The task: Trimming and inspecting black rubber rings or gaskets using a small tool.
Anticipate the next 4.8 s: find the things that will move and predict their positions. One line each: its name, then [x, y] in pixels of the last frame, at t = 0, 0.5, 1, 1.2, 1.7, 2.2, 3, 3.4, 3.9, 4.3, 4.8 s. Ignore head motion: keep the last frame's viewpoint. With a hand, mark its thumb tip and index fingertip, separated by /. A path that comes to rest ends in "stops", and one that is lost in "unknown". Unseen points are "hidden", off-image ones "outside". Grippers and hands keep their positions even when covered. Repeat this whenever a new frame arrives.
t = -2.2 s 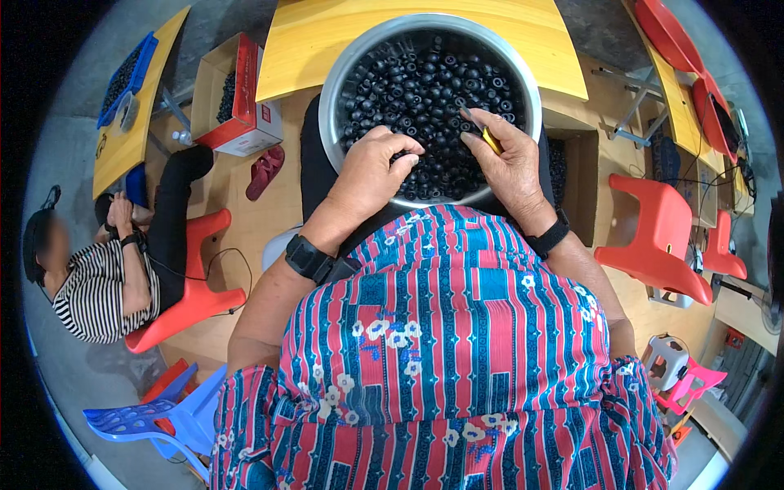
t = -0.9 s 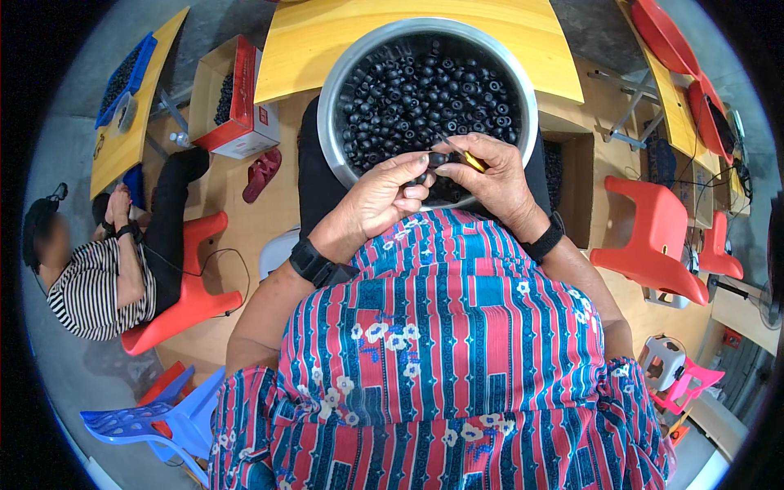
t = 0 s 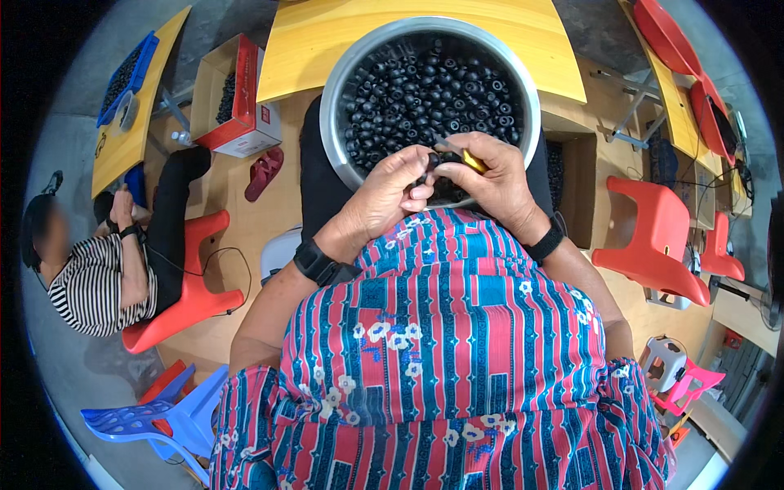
small knife with yellow handle: [467, 158] [451, 166] [450, 165] [450, 163] [459, 136] [449, 169] stops
handful of black rubber rings: [426, 168] [414, 169] stops
left hand: [424, 155]/[433, 163] [412, 148]/[424, 158] [412, 151]/[425, 157] [411, 150]/[424, 158] [414, 152]/[428, 161] [407, 148]/[422, 155] stops
right hand: [444, 171]/[445, 148] [442, 175]/[447, 163] [441, 176]/[448, 161] [443, 174]/[449, 161] [457, 148]/[460, 146] [436, 181]/[428, 144] [440, 183]/[446, 163] [441, 176]/[449, 161] stops

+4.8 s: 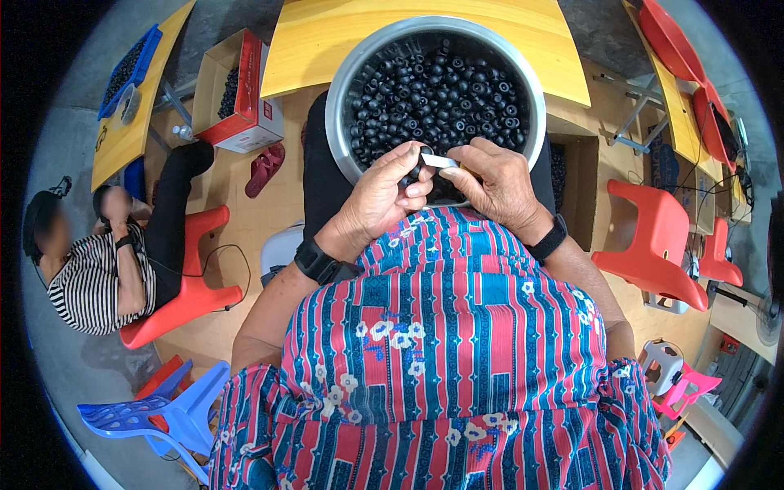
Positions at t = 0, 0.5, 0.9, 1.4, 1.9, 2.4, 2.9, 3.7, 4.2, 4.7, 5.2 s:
small knife with yellow handle: [454, 164] [454, 164] [455, 163] [461, 139] [462, 139] [467, 133] [465, 134] [466, 144] [466, 157] stops
handful of black rubber rings: [415, 168] [416, 168] [416, 169] [416, 168] [399, 164] [390, 149] [401, 153] [418, 159] stops
right hand: [447, 174]/[455, 162] [446, 175]/[455, 163] [447, 171]/[455, 163] [461, 149]/[462, 147] [458, 154]/[460, 150] [468, 143]/[467, 144] [466, 145]/[465, 143] [458, 153]/[456, 149] [446, 170]/[450, 159] [446, 171]/[451, 164] [448, 169]/[449, 166]

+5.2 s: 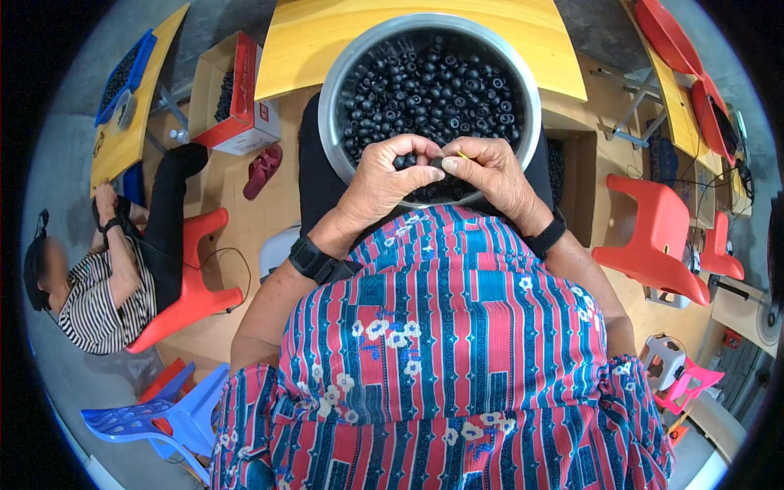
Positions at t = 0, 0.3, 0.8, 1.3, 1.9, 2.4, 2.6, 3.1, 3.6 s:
left hand: [437, 172]/[439, 158] [438, 171]/[444, 155] [437, 169]/[442, 157] [418, 151]/[430, 149] [420, 162]/[428, 152] [421, 166]/[429, 157] [422, 166]/[428, 158] [426, 163]/[430, 162] [423, 159]/[429, 161]
right hand: [442, 167]/[443, 164] [444, 167]/[445, 162] [441, 171]/[442, 172] [452, 162]/[451, 161] [444, 174]/[453, 162] [451, 157]/[462, 156] [456, 151]/[464, 148] [441, 168]/[436, 146] [442, 167]/[437, 150]

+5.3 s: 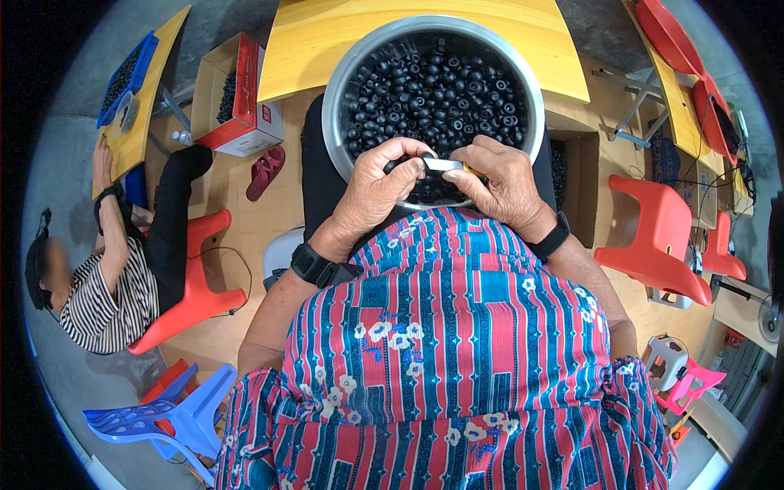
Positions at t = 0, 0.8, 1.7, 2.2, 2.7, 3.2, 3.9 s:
small knife with yellow handle: hidden [466, 137] [458, 164] [432, 156] [435, 154] [452, 162] [462, 149]
handful of black rubber rings: [409, 163] [413, 163] [420, 165] [521, 132] hidden hidden hidden
left hand: [421, 163]/[428, 156] [424, 165]/[431, 158] [422, 158]/[432, 156] [544, 120]/[546, 129] [554, 79]/[552, 81] [400, 155]/[410, 130] [413, 144]/[415, 131]

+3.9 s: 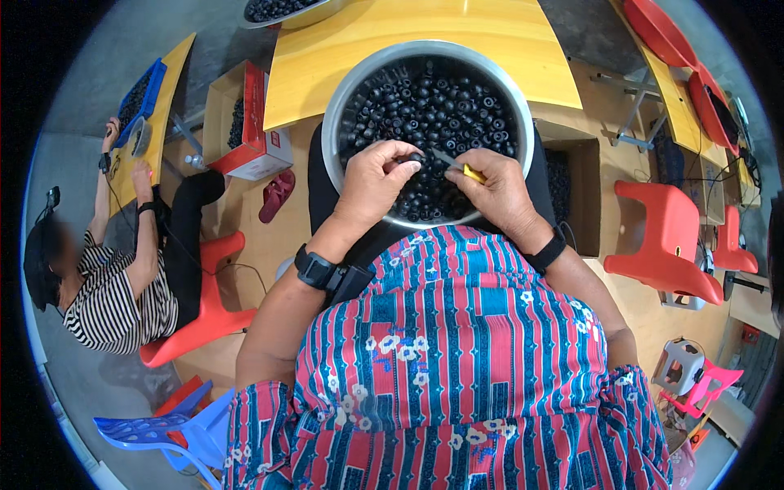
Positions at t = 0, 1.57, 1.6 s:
a few black rubber rings: [409, 159] [432, 179] [432, 179]
left hand: [414, 166]/[416, 154] [426, 179]/[438, 173] [424, 177]/[435, 171]

